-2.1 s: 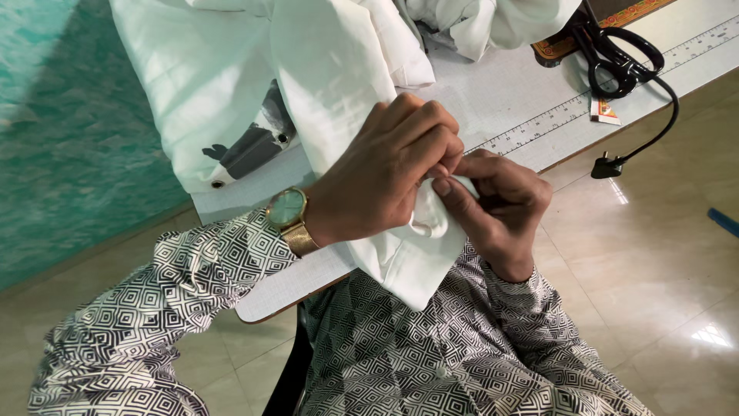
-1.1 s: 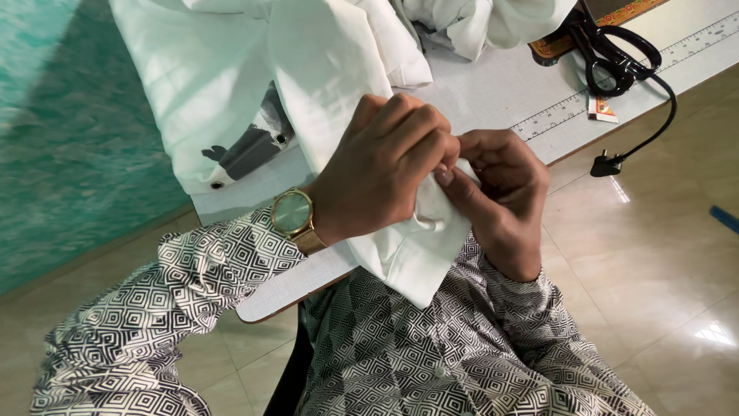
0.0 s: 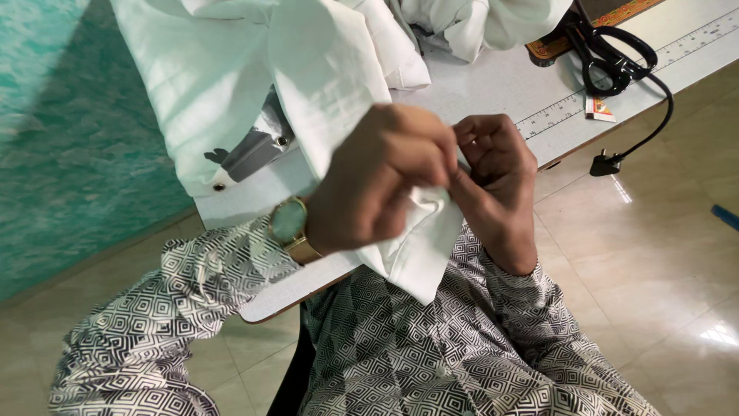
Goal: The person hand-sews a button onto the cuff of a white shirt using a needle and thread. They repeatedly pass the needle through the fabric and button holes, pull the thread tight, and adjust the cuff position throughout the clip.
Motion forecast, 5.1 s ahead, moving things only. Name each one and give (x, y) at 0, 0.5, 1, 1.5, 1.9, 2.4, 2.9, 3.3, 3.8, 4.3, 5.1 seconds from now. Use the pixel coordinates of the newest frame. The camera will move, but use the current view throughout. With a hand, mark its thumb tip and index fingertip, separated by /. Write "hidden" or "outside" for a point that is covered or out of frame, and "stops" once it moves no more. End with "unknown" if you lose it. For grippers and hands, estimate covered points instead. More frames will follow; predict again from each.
sewing needle with dark thread: hidden (77, 40) (438, 141) (451, 146) hidden hidden hidden hidden hidden hidden hidden
small black button: hidden (434, 153) (450, 153) (456, 155) (455, 158) (454, 156) (448, 150) stops
left hand: (427, 162)/(428, 175) (89, 43)/(107, 21) (417, 145)/(426, 131) (420, 160)/(428, 144) (425, 154)/(427, 144) (432, 149)/(428, 142) (459, 180)/(473, 149) (445, 179)/(467, 158) (435, 182)/(466, 159) (404, 197)/(453, 163) (439, 192)/(438, 188)
right hand: (443, 158)/(458, 131) (442, 158)/(452, 142) (453, 166)/(454, 147) (452, 169)/(458, 155) (450, 168)/(456, 154) (452, 168)/(457, 148) (455, 168)/(454, 144) (450, 171)/(451, 146) stops

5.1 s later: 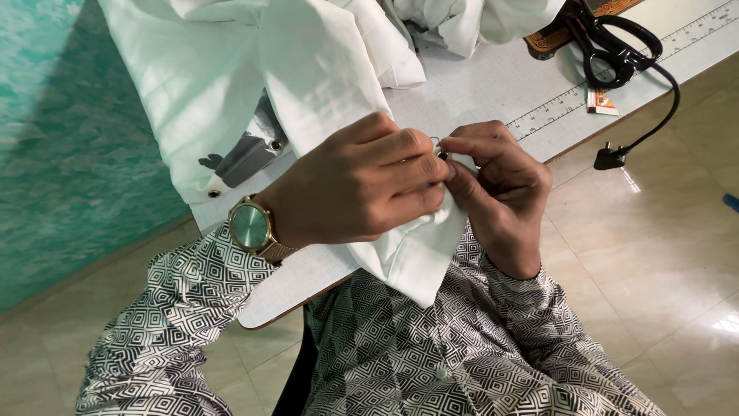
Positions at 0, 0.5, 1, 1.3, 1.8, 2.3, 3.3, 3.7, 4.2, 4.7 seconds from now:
sewing needle with dark thread: hidden (437, 158) hidden hidden hidden hidden hidden (444, 165) (441, 183) (432, 155)
small black button: (443, 155) (443, 156) (444, 157) (441, 149) (437, 135) (432, 118) (442, 140) (445, 160) (441, 178) (444, 170)
left hand: (435, 194)/(433, 191) (423, 158)/(421, 151) (429, 171)/(427, 161) (432, 186)/(439, 172) (444, 189)/(428, 176) (427, 151)/(410, 150) (434, 164)/(424, 154) (422, 141)/(459, 114) (431, 144)/(452, 155) (426, 141)/(431, 146)
right hand: (443, 168)/(444, 146) (443, 168)/(444, 145) (442, 170)/(443, 147) (446, 170)/(442, 147) (452, 163)/(447, 152) (521, 142)/(455, 124) (495, 184)/(452, 129) (462, 169)/(448, 144) (438, 200)/(443, 161) (445, 191)/(444, 158)

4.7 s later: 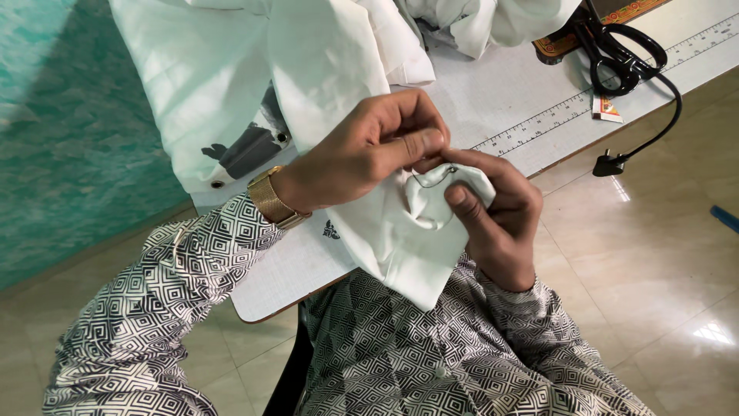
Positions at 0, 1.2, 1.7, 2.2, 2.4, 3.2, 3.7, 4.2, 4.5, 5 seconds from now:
sewing needle with dark thread: (441, 155) hidden (460, 165) (468, 191) (467, 195) (461, 210) (459, 190) (457, 164) (452, 131) (462, 152)
small black button: (451, 170) (451, 185) (473, 191) (469, 206) (467, 209) (463, 212) (470, 202) (478, 191) (479, 195) (474, 216)
left hand: (436, 140)/(440, 145) outside (452, 163)/(446, 151) (441, 176)/(449, 175) (443, 178)/(451, 180) (456, 216)/(471, 165) (464, 221)/(449, 212) (445, 154)/(442, 140) (445, 142)/(437, 123) (456, 169)/(451, 151)
right hand: (452, 191)/(452, 158) (442, 192)/(447, 173) (484, 185)/(485, 197) (478, 195)/(487, 210) (472, 203)/(485, 215) (475, 216)/(484, 220) (455, 207)/(476, 205) (525, 224)/(496, 172) (554, 232)/(518, 174) (644, 201)/(543, 153)

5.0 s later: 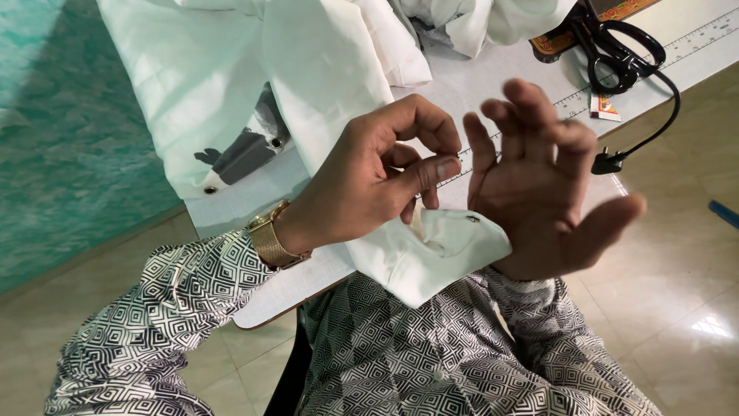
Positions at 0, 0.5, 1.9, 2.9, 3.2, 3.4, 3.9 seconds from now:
sewing needle with dark thread: (461, 154) (467, 177) (459, 143) (450, 175) (450, 178) (456, 172) (463, 141)
small black button: (473, 218) (477, 201) hidden hidden hidden hidden (463, 182)
left hand: (455, 171)/(449, 152) (459, 181)/(464, 148) (463, 173)/(465, 166) (434, 191)/(454, 172) (415, 187)/(425, 187) (423, 135)/(418, 146) (446, 167)/(435, 177)
right hand: (646, 203)/(544, 155) (658, 91)/(546, 67) (467, 195)/(475, 167) (478, 177)/(478, 175) (473, 176)/(476, 173) (472, 164)/(475, 160) (466, 136)/(465, 124)

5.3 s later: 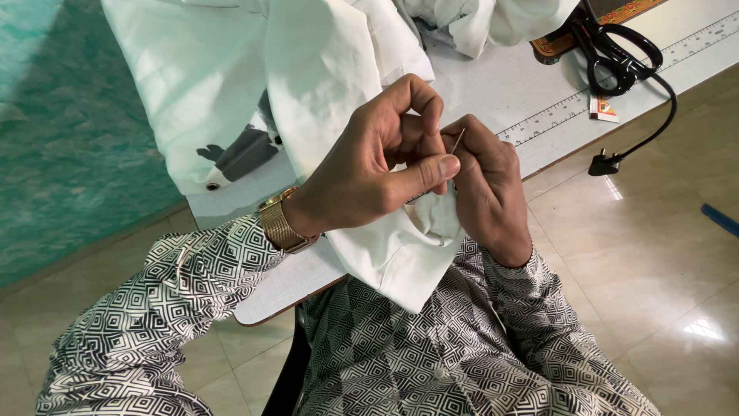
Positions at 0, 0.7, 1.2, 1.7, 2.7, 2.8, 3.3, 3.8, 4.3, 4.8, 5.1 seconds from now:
sewing needle with dark thread: (457, 142) (459, 138) (445, 114) hidden hidden hidden hidden (436, 165) (437, 175) (438, 191) (445, 189)
small black button: hidden hidden hidden (442, 178) (430, 179) (433, 181) (425, 175) (436, 177) (440, 184) (441, 195) (445, 196)
left hand: (452, 168)/(435, 132) (453, 167)/(452, 98) (440, 136)/(444, 127) outside/(275, 3) outside/(238, 6) outside/(243, 12) outside/(272, 13) (440, 163)/(450, 150) (409, 155)/(431, 163) (424, 179)/(436, 181) (436, 195)/(452, 182)
right hand: (456, 140)/(441, 156) (448, 148)/(442, 151) (440, 154)/(444, 158) (437, 204)/(458, 136) (444, 185)/(448, 191) (437, 185)/(445, 192) (430, 181)/(440, 187) (443, 175)/(450, 188) (445, 182)/(455, 192) (468, 198)/(469, 191) (470, 201)/(473, 192)

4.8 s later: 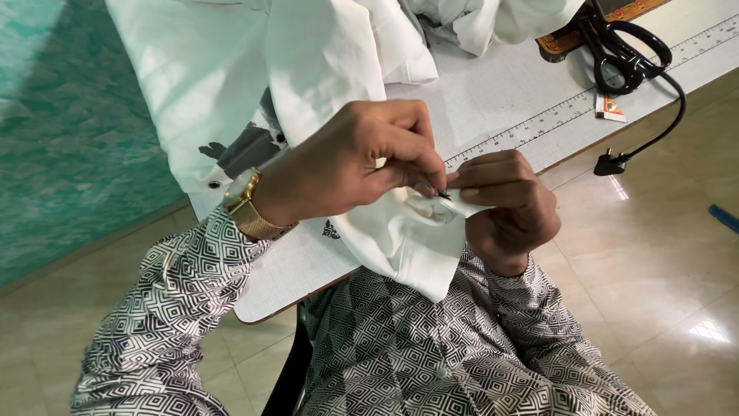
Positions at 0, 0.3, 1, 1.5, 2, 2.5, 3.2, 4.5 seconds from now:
white shirt: (323, 92) (327, 92) (351, 165) (351, 125) (311, 90) (318, 89) (287, 91) (315, 94)
sewing needle with dark thread: (441, 192) (449, 189) (360, 25) hidden hidden hidden hidden (433, 128)
small black button: (445, 195) (448, 196) (443, 181) (441, 172) (439, 164) hidden hidden hidden
left hand: (427, 179)/(439, 181) (439, 196)/(455, 182) (372, 70)/(378, 57) (347, 57)/(355, 46) (434, 154)/(380, 158) (417, 140)/(413, 148) (414, 90)/(392, 90) (403, 146)/(433, 100)
right hand: (472, 198)/(472, 192) (474, 201)/(477, 192) (465, 187)/(463, 182) (459, 177)/(473, 190) (438, 175)/(446, 145) (434, 153)/(447, 162) (434, 148)/(437, 150) (453, 134)/(448, 120)

